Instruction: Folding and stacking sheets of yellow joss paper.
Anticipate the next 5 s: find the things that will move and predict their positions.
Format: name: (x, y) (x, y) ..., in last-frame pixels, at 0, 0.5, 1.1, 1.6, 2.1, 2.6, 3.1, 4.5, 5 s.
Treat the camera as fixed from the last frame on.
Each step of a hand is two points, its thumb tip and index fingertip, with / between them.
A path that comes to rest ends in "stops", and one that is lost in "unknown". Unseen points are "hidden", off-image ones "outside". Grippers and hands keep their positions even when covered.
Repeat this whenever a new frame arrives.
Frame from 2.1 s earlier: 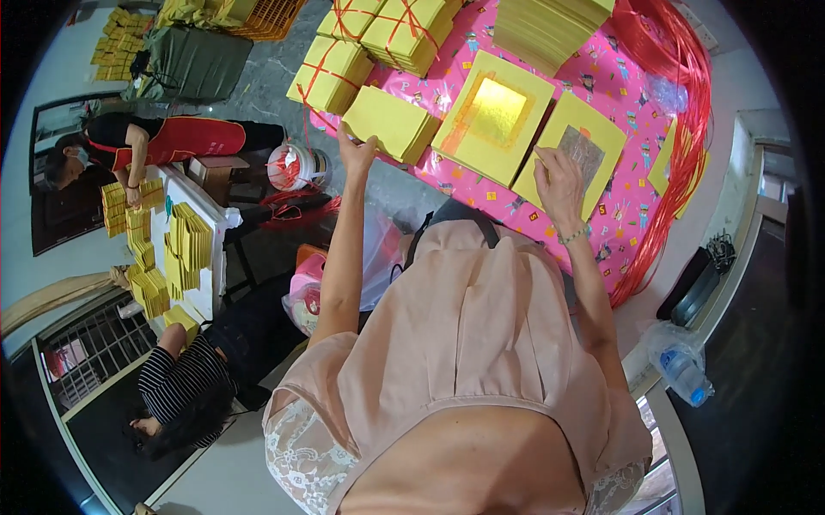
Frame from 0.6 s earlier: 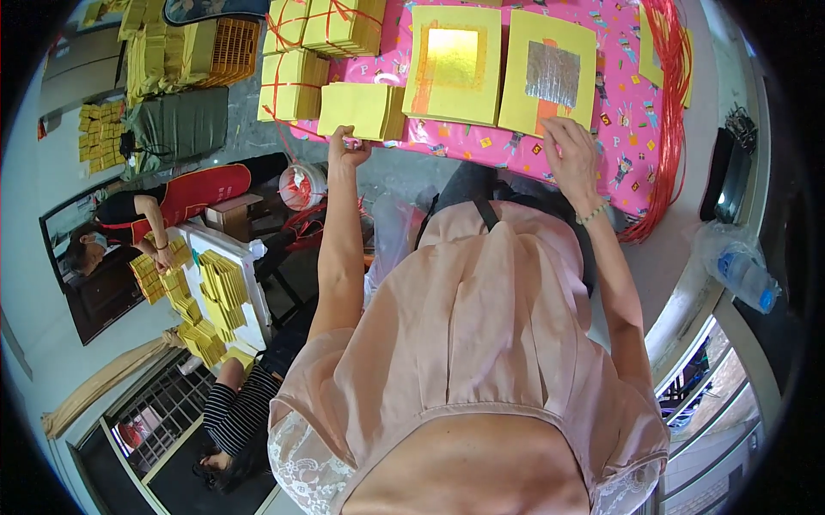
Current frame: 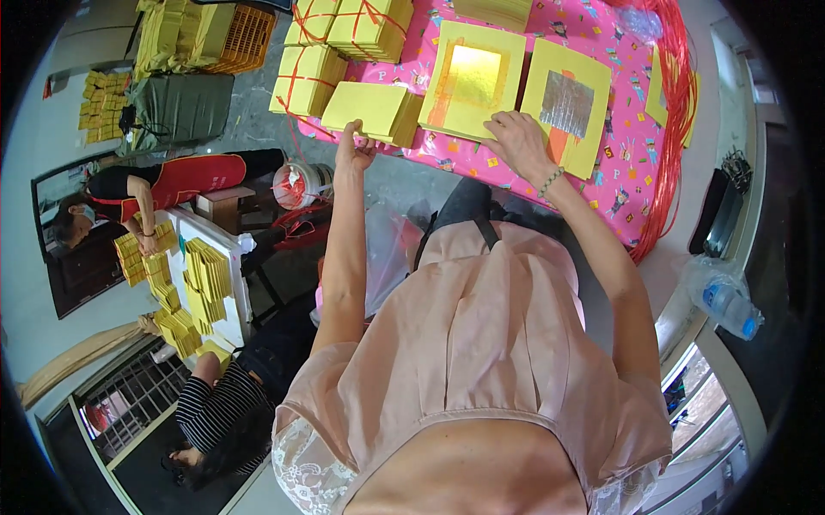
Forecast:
yellow joss paper sheet with gold foil: (473, 81) (482, 79) (481, 78) (483, 72) (482, 54) (487, 54) stops
left hand: (357, 119)/(360, 125) (385, 131)/(363, 122) (443, 130)/(422, 105) (456, 112)/(452, 105) (484, 105)/(482, 68) (498, 101)/(492, 65) (503, 107)/(494, 73) (491, 108)/(475, 77) (495, 107)/(476, 75)
right hand: (488, 142)/(489, 127) (498, 126)/(504, 129) (495, 123)/(500, 127) (497, 120)/(502, 114) (514, 50)/(519, 47) (516, 45)/(521, 43) (515, 45)/(520, 43) (499, 90)/(508, 83) (496, 89)/(509, 81)

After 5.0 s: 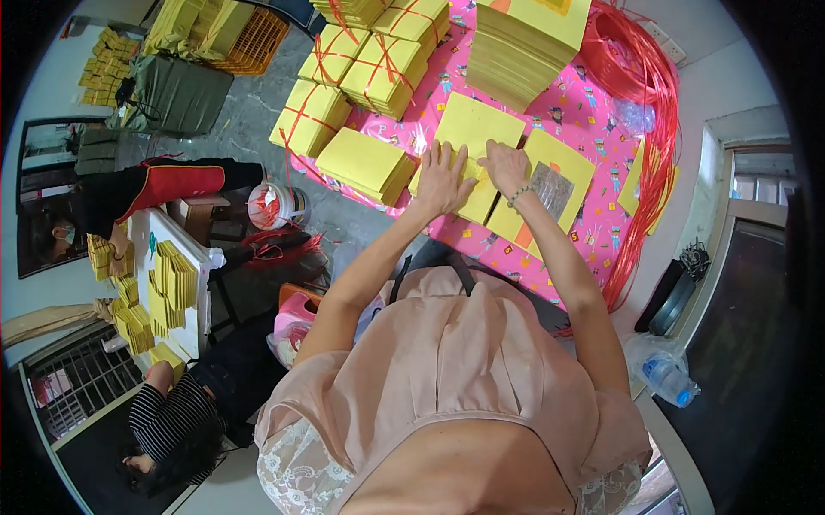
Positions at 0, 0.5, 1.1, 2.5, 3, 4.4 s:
yellow joss paper sheet with gold foil: (480, 129) (482, 128) (457, 124) (363, 166) stops
left hand: (474, 181)/(462, 147) (462, 150)/(447, 128) (439, 132)/(414, 118) (351, 181)/(325, 157) (365, 183)/(348, 160) (501, 242)/(513, 208)
right hand: (478, 162)/(491, 156) (484, 160)/(492, 155) (476, 155)/(482, 142) (517, 227)/(518, 213) (530, 248)/(542, 232) (565, 162)/(576, 150)

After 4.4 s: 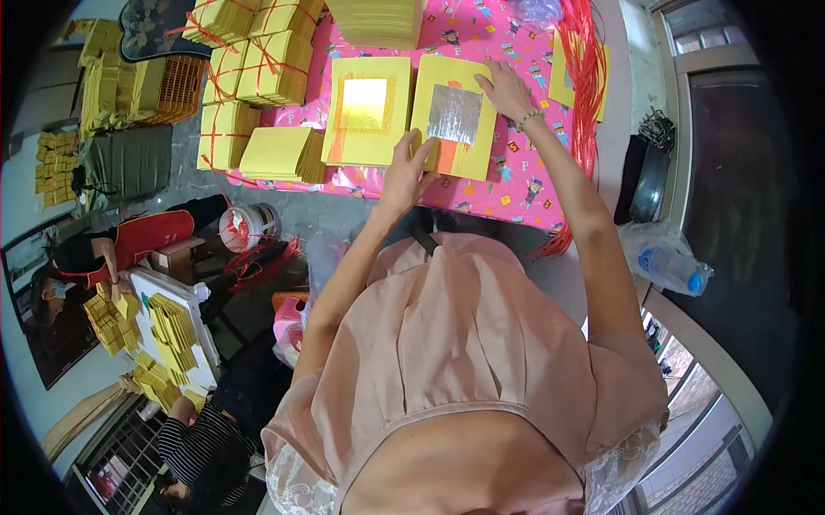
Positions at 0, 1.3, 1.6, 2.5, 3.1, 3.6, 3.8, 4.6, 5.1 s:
yellow joss paper sheet with silver foil: (454, 115) (453, 114) (454, 113) (452, 113) (458, 83) (457, 85) stops
left hand: (436, 177)/(433, 140) (434, 176)/(436, 151) (429, 170)/(430, 155) (429, 161)/(428, 153) (460, 144)/(460, 105) (466, 138)/(465, 101) (464, 139)/(465, 102) (471, 143)/(464, 107) (470, 150)/(464, 110)
right hand: (476, 77)/(486, 63) (469, 179)/(474, 169) (469, 166)/(476, 168) (468, 164)/(477, 163) (480, 67)/(489, 72) (470, 64)/(477, 63) (459, 68)/(461, 65) (462, 73)/(463, 64) (472, 116)/(479, 116)

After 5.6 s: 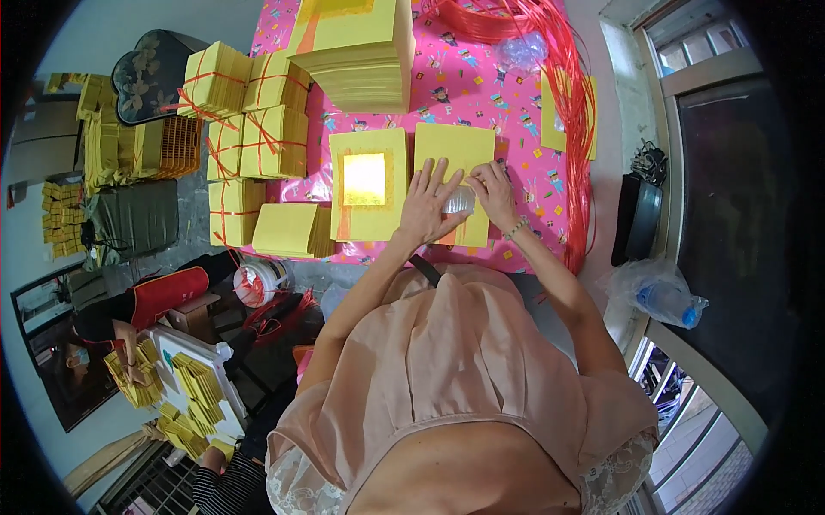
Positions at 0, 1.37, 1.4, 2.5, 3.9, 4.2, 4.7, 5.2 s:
yellow joss paper sheet with silver foil: (455, 153) (515, 166) (523, 168) (529, 208) stops
yellow joss paper sheet with silver foil: (459, 201) (459, 201) (459, 201) (459, 201) (450, 192) (450, 169) (451, 152) (450, 153)
left hand: (466, 214)/(460, 171) (464, 205)/(477, 179) (463, 210)/(474, 182) (439, 242)/(443, 219) (440, 222)/(438, 205) (455, 218)/(456, 190) (463, 201)/(467, 164) (464, 199)/(466, 165)
right hand: (467, 181)/(475, 175) (536, 187)/(542, 172) (545, 191)/(550, 176) (469, 246)/(470, 227) (474, 217)/(481, 211) (478, 156)/(484, 155) (466, 125)/(476, 120) (454, 135)/(455, 126)

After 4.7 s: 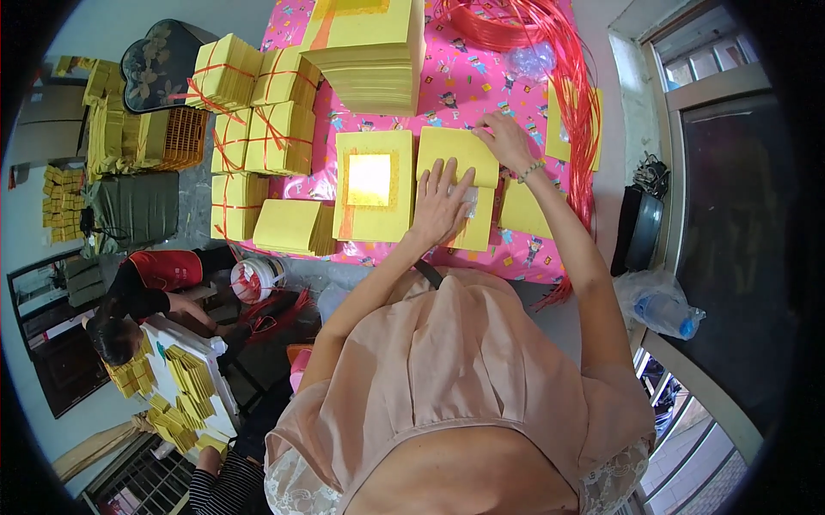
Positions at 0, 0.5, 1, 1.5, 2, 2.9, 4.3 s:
yellow joss paper sheet with silver foil: (459, 156) (458, 158) (458, 158) (460, 160) (459, 158) (518, 180) (531, 199)
left hand: (467, 205)/(472, 170) (468, 204)/(471, 170) (470, 206)/(470, 173) (466, 211)/(457, 171) (461, 207)/(452, 166) (490, 204)/(509, 184) (459, 237)/(471, 216)
right hand: (473, 131)/(483, 127) (461, 140)/(461, 131) (470, 164)/(476, 157) (475, 187)/(481, 185) (468, 190)/(474, 173) (540, 197)/(538, 180) (547, 221)/(550, 212)

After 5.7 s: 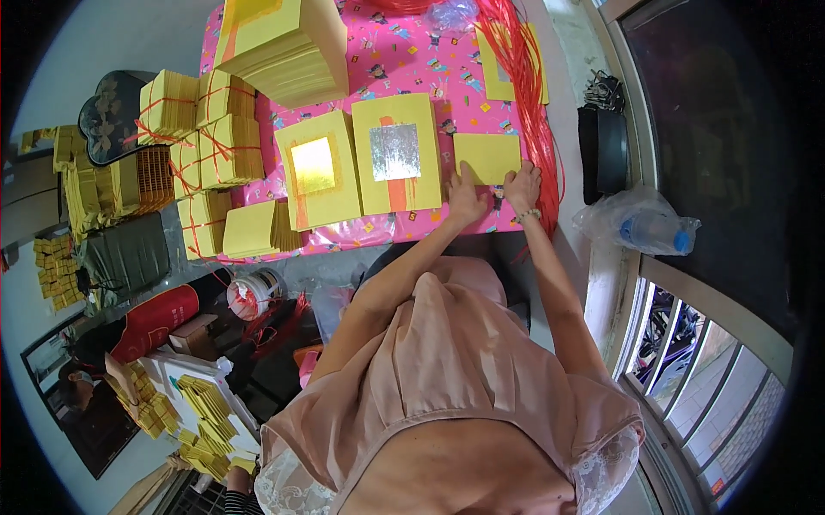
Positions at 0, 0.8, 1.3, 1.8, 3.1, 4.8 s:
yellow joss paper sheet with silver foil: (396, 152) (396, 152) (387, 156) (386, 157) (384, 114) (383, 114)
left hand: (485, 198)/(457, 161) (397, 217)/(394, 194) (395, 212)/(392, 195) (396, 213)/(393, 196) (415, 170)/(407, 132) (420, 169)/(409, 132)
right hand: (511, 173)/(524, 167) (433, 211)/(427, 191) (429, 197)/(436, 195) (430, 195)/(438, 194) (416, 103)/(421, 93) (397, 112)/(397, 98)

